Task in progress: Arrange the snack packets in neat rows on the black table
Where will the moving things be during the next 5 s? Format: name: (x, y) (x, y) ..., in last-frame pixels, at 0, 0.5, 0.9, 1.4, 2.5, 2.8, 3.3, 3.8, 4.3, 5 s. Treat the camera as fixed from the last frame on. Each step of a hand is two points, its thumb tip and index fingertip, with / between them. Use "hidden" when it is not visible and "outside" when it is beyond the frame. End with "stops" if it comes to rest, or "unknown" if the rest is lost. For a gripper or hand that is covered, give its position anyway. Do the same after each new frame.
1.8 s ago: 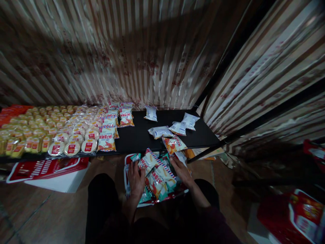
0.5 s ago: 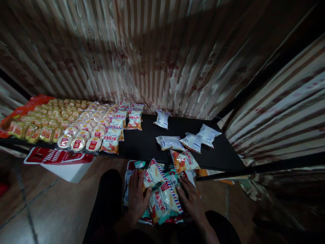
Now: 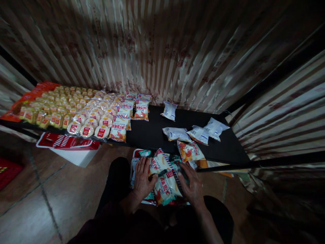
white and orange snack packet with red lettering: (159, 162) (159, 163) (161, 161) (160, 161) (160, 163) (159, 162) (158, 164) (160, 162) (155, 154) (158, 160)
left hand: (154, 174)/(150, 159) (155, 172)/(152, 159) (150, 166)/(149, 156) (152, 163)/(151, 155) (158, 169)/(154, 163) (156, 163)/(156, 159) (156, 165)/(154, 161) (158, 159)/(160, 156) (153, 151)/(155, 150) (157, 157)/(157, 156)
right hand: (179, 174)/(178, 165) (166, 168)/(167, 160) (168, 166)/(167, 157) (171, 161)/(171, 153) (166, 153)/(169, 156) stops

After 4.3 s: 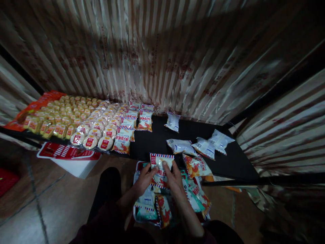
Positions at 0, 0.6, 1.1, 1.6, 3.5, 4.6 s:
white and orange snack packet with red lettering: (161, 169) (164, 176) (165, 176) (159, 171) (160, 167) (163, 167)
left hand: (159, 166)/(160, 164) (163, 172)/(162, 171) (163, 171)/(163, 170) (158, 168)/(157, 167) unknown
right hand: (163, 162)/(163, 160) (167, 170)/(168, 164) (168, 169)/(168, 164) (162, 171)/(165, 162) (158, 179)/(162, 177) (170, 163)/(175, 157)

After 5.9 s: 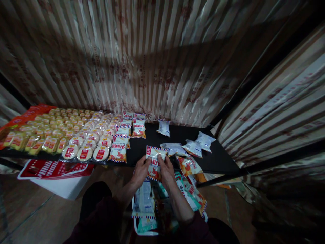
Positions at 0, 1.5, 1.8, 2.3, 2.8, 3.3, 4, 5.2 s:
white and orange snack packet with red lettering: (155, 162) (152, 151) (151, 150) (151, 147) (152, 149) (152, 149) (152, 147) (147, 145)
left hand: (151, 157)/(153, 157) (150, 150)/(149, 148) (148, 149)/(147, 147) (147, 147)/(146, 146) (147, 148)/(147, 148) (147, 148)/(146, 150) unknown
right hand: (159, 154)/(159, 152) (156, 148)/(156, 145) (155, 148)/(154, 145) (156, 153)/(158, 148) (155, 159)/(159, 151) (154, 159)/(159, 152) (152, 160)/(157, 150) (151, 153)/(152, 144)

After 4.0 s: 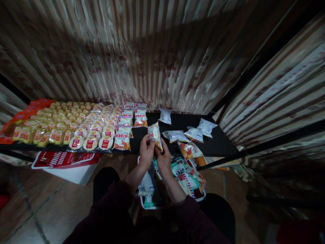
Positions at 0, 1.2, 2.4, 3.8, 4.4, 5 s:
white and orange snack packet with red lettering: (155, 136) (150, 134) (151, 127) stops
right hand: (156, 148)/(160, 138) (154, 141)/(155, 132) (152, 133)/(153, 127) (153, 130)/(153, 128) (152, 132)/(154, 128) (151, 132)/(154, 128)

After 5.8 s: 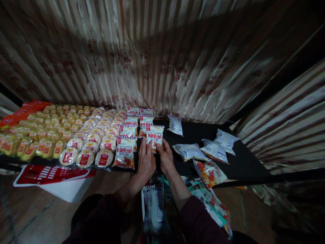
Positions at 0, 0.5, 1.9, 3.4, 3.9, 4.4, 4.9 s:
white and orange snack packet with red lettering: (154, 138) (151, 136) (148, 135) (148, 136) stops
right hand: (158, 144)/(161, 139) (153, 143)/(157, 136) (153, 137)/(158, 132) (157, 130)/(154, 128) (154, 129)/(151, 129) (159, 122)/(154, 121) (157, 118)/(152, 120)

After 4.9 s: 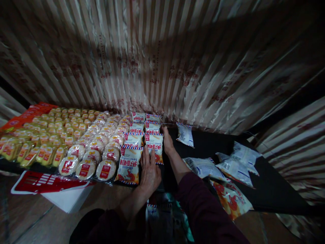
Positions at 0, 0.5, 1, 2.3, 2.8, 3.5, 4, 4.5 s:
white snack packet with blue print: (204, 168) (204, 168) (204, 168) (204, 168) (204, 168) (204, 168) (204, 168) (197, 168)
left hand: (154, 167)/(153, 149) (154, 167)/(153, 149) (155, 167)/(153, 149) (162, 181)/(167, 165) (167, 208)/(175, 188) (179, 211)/(188, 196) (186, 182)/(190, 164) (181, 185)/(187, 170)

